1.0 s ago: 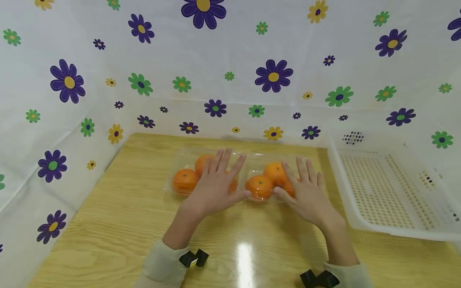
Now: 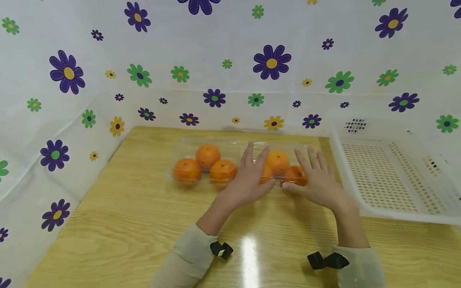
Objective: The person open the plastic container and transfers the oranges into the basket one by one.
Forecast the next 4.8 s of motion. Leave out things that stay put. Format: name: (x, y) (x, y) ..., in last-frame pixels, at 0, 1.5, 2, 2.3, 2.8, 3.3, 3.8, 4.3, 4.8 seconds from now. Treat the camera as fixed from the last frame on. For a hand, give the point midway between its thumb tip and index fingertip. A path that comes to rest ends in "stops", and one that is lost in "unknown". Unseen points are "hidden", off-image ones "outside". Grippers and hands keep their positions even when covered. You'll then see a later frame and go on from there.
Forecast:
left hand: (262, 162) (259, 168) (256, 168) (255, 168) (256, 172) (255, 173) stops

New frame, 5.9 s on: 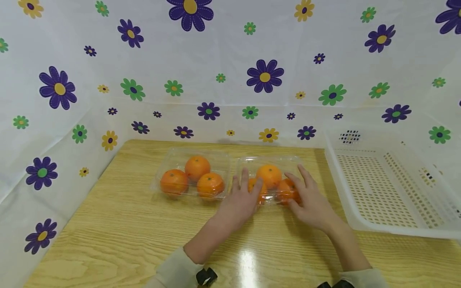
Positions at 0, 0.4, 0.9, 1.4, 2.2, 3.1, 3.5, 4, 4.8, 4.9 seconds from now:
left hand: (250, 189) (249, 187) (250, 186) (246, 186) (249, 181) (244, 182) stops

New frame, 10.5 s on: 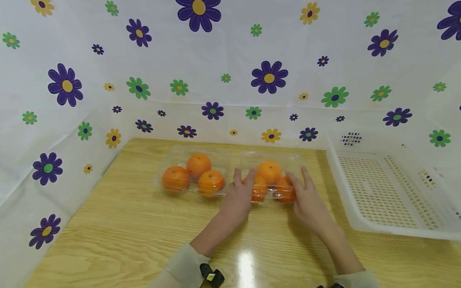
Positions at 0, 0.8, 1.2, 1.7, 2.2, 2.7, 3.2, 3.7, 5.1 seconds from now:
right hand: (283, 182) (285, 180) (283, 181) (283, 180) (284, 180) (285, 182) (286, 179) (289, 175) (301, 155)

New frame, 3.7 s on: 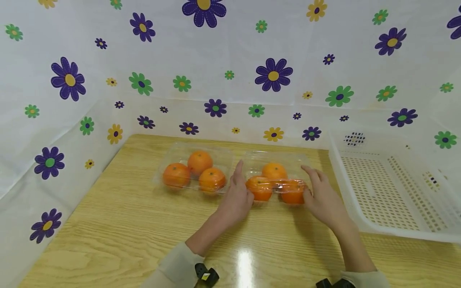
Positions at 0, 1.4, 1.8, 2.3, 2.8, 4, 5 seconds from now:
left hand: (236, 174) (236, 176) (236, 176) (236, 177) (235, 180) (235, 193) (236, 197)
right hand: (292, 175) (304, 154) (302, 144) (300, 143) (301, 142) (297, 149) (296, 154)

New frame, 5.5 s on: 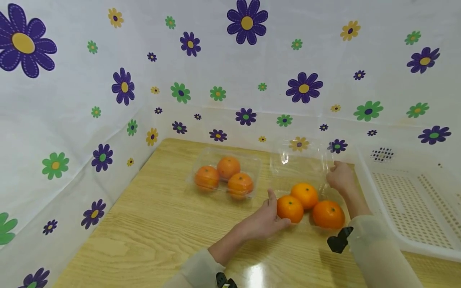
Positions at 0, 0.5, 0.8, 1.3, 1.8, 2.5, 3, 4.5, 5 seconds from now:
right hand: (320, 167) (320, 171) (321, 170) (321, 172) (320, 173) (321, 173) (317, 171) (310, 178) (298, 189)

